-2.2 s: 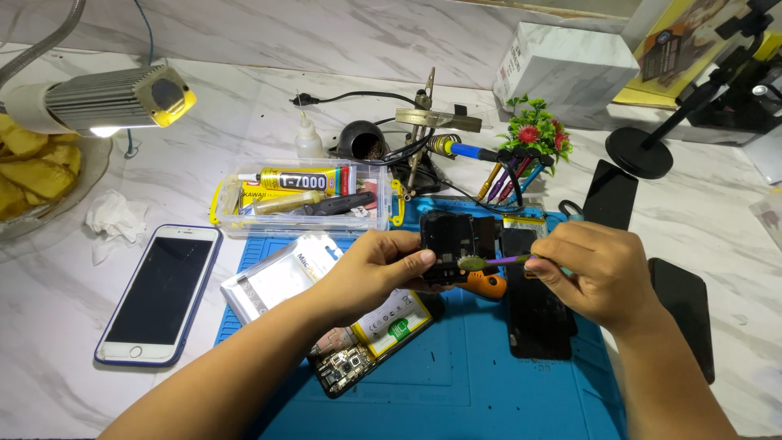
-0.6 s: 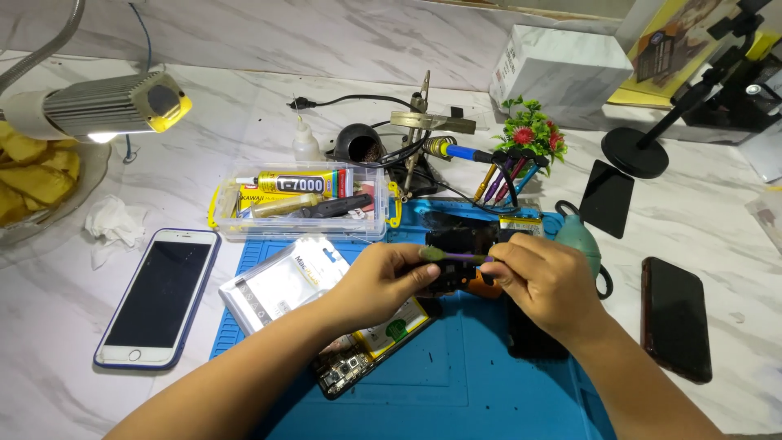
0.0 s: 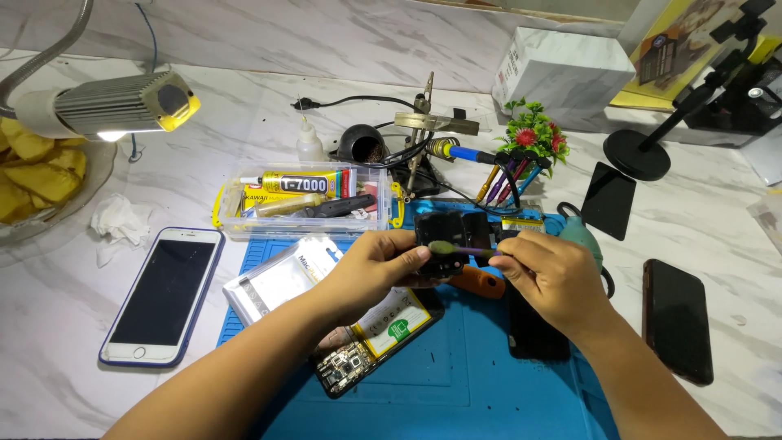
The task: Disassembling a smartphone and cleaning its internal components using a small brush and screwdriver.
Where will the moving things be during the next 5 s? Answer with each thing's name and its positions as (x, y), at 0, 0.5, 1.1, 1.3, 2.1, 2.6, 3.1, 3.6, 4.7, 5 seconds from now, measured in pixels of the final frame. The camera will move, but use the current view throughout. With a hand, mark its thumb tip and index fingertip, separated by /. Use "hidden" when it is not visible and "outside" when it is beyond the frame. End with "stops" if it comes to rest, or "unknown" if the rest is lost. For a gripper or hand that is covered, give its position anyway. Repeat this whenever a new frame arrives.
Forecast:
black plastic motherboard cover: (448, 238) (444, 235) (443, 237) (444, 237) (436, 221) (426, 205) (424, 202) (457, 279) (462, 290) (455, 277)
purple and green toothbrush: (490, 253) (495, 251) (522, 242) (512, 252) (509, 235) (490, 237) (492, 232) (551, 216) (490, 259) (497, 264)
left hand: (435, 250)/(448, 252) (428, 247)/(439, 246) (426, 248)/(430, 265) (427, 249)/(429, 267) (425, 235)/(441, 242) (412, 228)/(425, 236) (410, 222)/(420, 234) (435, 258)/(439, 274) (443, 281)/(431, 286) (430, 260)/(423, 278)
right hand: (492, 254)/(496, 255) (495, 250)/(500, 255) (533, 250)/(537, 246) (520, 259)/(529, 252) (517, 239)/(527, 238) (494, 251)/(505, 238) (497, 242)/(506, 236) (562, 226)/(549, 233) (503, 260)/(497, 252) (505, 266)/(499, 258)

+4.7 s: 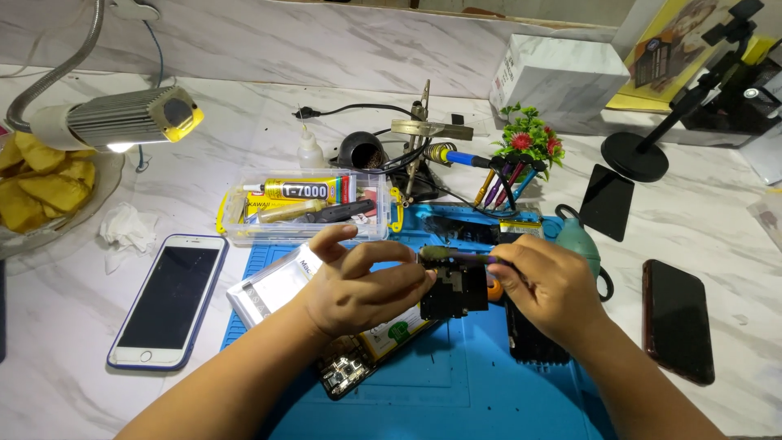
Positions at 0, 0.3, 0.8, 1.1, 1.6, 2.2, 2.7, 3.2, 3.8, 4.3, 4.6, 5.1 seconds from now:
black plastic motherboard cover: (455, 288) (447, 276) (416, 241) (432, 284) (364, 189) (353, 188) (377, 204) (383, 209) stops
purple and green toothbrush: (484, 259) (491, 264) (541, 223) (530, 234) (406, 333) (413, 354) (430, 371) (426, 376) (422, 377) (423, 367) (423, 371) (413, 402)
opened smartphone with exposed battery: (378, 343) (378, 343) (378, 343) (378, 343) (371, 334) (399, 358) (426, 361) stops
left hand: (436, 280)/(424, 285) (424, 260)/(417, 277) (389, 219)/(396, 227) (406, 289)/(407, 276) (349, 203)/(339, 198) (341, 200)/(323, 200) (366, 211)/(346, 208) (372, 218)/(354, 211) stops
right hand: (496, 260)/(490, 252) (499, 266)/(493, 258) (547, 238)/(542, 234) (529, 251)/(522, 241) (412, 348)/(414, 318) (418, 394)/(419, 337) (455, 391)/(428, 360) (455, 387)/(421, 370) (452, 386)/(418, 373) (457, 378)/(418, 358) (449, 382)/(416, 366) (441, 403)/(405, 397)

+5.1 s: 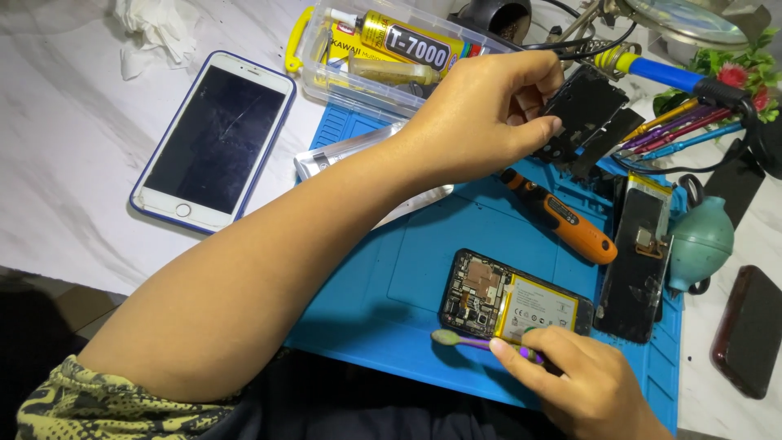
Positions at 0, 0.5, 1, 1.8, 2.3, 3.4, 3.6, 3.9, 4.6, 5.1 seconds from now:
purple and green toothbrush: (507, 350) (510, 350) (524, 345) (566, 337) (556, 357) (540, 359) (546, 307) (522, 323) (537, 338) (546, 340)
right hand: (542, 362)/(499, 343) (534, 365)/(502, 344) (544, 362)/(519, 343) (582, 356)/(576, 333) (576, 379)/(548, 351) (562, 373)/(530, 352) (570, 330)/(555, 304) (545, 339)/(515, 317) (554, 358)/(534, 332) (564, 363)/(548, 334)

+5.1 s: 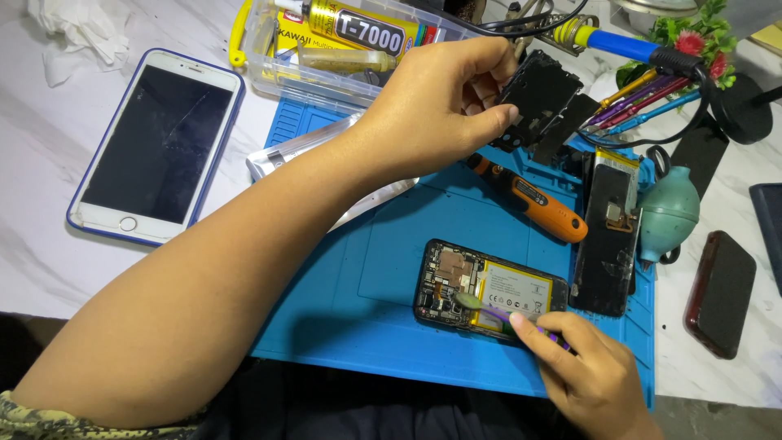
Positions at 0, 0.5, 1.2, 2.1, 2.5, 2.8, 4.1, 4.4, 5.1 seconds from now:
purple and green toothbrush: (522, 324) (542, 320) (539, 314) (567, 320) (604, 319) (602, 307) (600, 348) (568, 292) (550, 252)
left hand: (512, 112)/(499, 95) (514, 112)/(501, 93) (513, 109)/(497, 97) (514, 110)/(498, 98) (514, 108)/(501, 100) (518, 109)/(505, 101) (517, 109)/(504, 99) (519, 112)/(503, 100) (521, 123)/(512, 106)
right hand: (541, 345)/(522, 318) (567, 339)/(540, 312) (557, 331)/(535, 308) (595, 341)/(580, 313) (625, 342)/(615, 310) (630, 331)/(614, 302) (622, 372)/(603, 337) (601, 322)/(578, 286) (510, 351)/(527, 265)

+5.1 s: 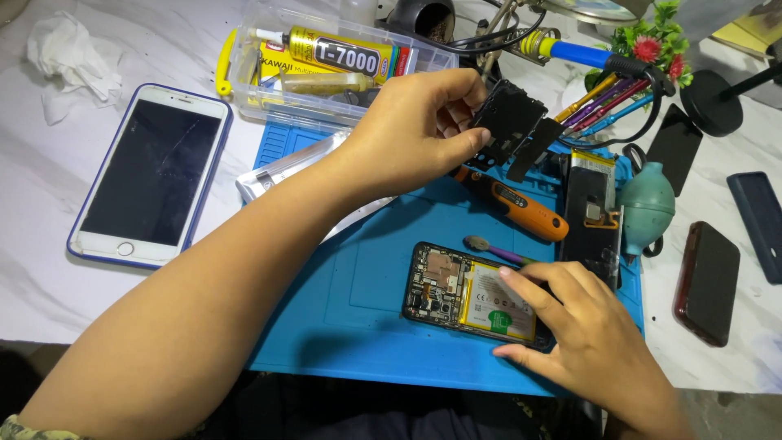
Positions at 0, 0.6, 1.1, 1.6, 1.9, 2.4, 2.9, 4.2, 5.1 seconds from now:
black plastic motherboard cover: (511, 127) (508, 127) (510, 121) (523, 99) (521, 107) (519, 109) (520, 113) (513, 116) (516, 129)
opened smartphone with exposed battery: (477, 296) (476, 295) (476, 308) (477, 315) (478, 315) (476, 320) (468, 330) (590, 319) (639, 322)
left hand: (484, 137)/(474, 122) (481, 136)/(468, 123) (482, 129)/(469, 118) (485, 111)/(467, 100) (483, 116)/(469, 104) (484, 118)/(467, 105) (483, 119)/(469, 110) (480, 121)/(466, 112) (478, 136)/(471, 124)
right hand: (497, 354)/(505, 269) (494, 347)/(507, 263) (491, 364)/(491, 276) (499, 370)/(464, 293) (498, 368)/(463, 290) (499, 371)/(476, 293) (485, 386)/(463, 302) (606, 367)/(577, 283) (728, 368)/(583, 282)

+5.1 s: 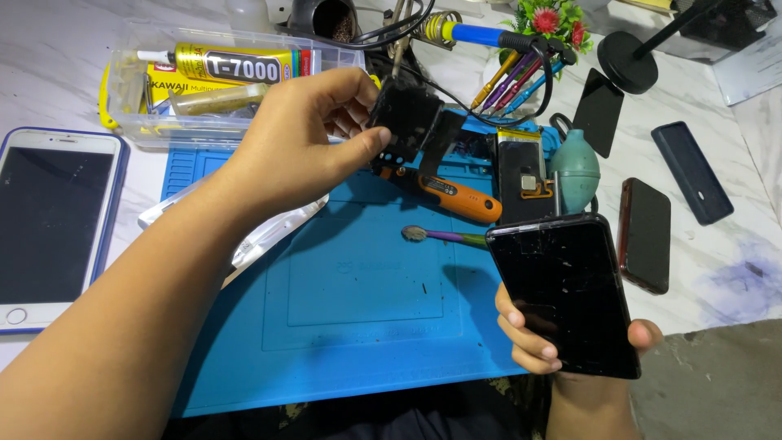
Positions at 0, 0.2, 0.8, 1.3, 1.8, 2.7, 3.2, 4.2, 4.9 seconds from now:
black plastic motherboard cover: (409, 125) (414, 208) (345, 236) (342, 214) (338, 193) (338, 193) (338, 193) (338, 193) hidden
opened smartphone with exposed battery: (563, 296) (570, 302) (568, 297) (558, 291) (556, 276) (541, 292) (525, 288) (490, 264) (374, 318)
left hand: (381, 135)/(370, 124) (394, 188)/(398, 178) (387, 192)/(353, 206) (395, 176)/(391, 170) (488, 328)/(539, 237) (522, 277)/(522, 197) (528, 291)/(521, 189) (473, 191)/(488, 165) (408, 128)/(428, 117)
right hand: (641, 330)/(511, 264) (644, 327)/(513, 269) (647, 319)/(513, 278) (632, 303)/(505, 280) (600, 267)/(512, 260) (575, 336)/(515, 251) (528, 331)/(510, 241) (458, 321)/(514, 237) (388, 373)/(382, 289)

